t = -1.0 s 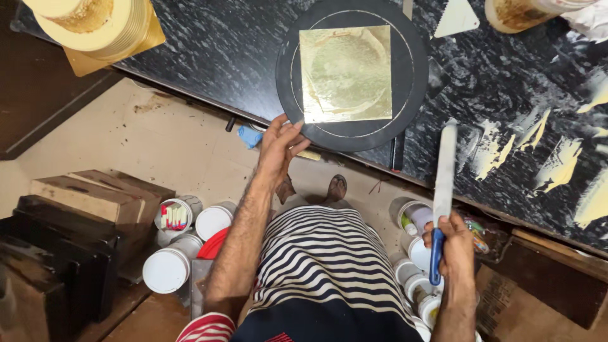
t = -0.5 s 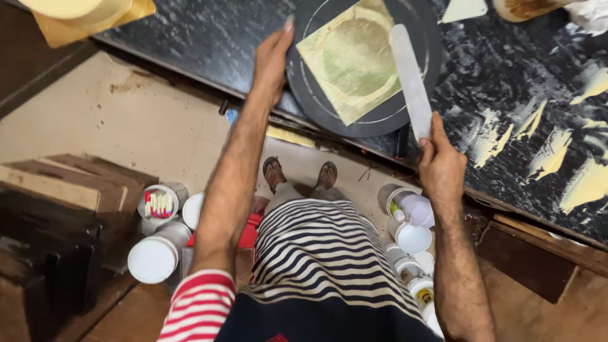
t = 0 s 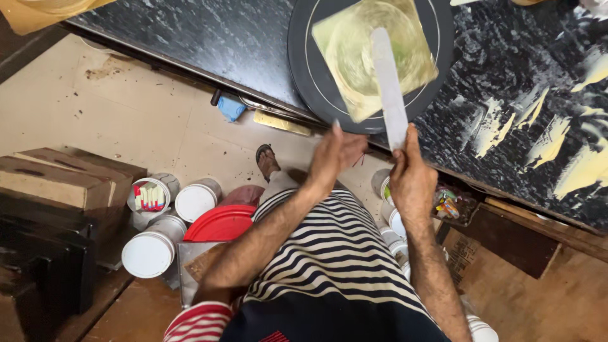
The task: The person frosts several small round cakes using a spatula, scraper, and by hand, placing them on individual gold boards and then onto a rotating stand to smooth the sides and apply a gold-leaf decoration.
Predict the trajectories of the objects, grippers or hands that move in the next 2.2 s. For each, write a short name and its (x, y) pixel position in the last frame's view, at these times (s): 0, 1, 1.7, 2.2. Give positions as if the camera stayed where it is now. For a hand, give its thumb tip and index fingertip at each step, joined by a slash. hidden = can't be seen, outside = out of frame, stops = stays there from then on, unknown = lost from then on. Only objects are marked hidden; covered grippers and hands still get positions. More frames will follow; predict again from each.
square gold cake board: (374, 55) (376, 54) (385, 64) (306, 83)
black round cake turntable: (371, 49) (368, 58) (376, 65) (357, 53)
blue-handled icing spatula: (394, 114) (469, 161) (470, 130) (431, 132)
left hand: (330, 121)/(344, 124) (343, 114)/(321, 104) (352, 104)/(317, 92) (278, 136)/(278, 125)
right hand: (399, 150)/(415, 124) (448, 191)/(468, 164) (453, 142)/(461, 125) (385, 108)/(366, 94)

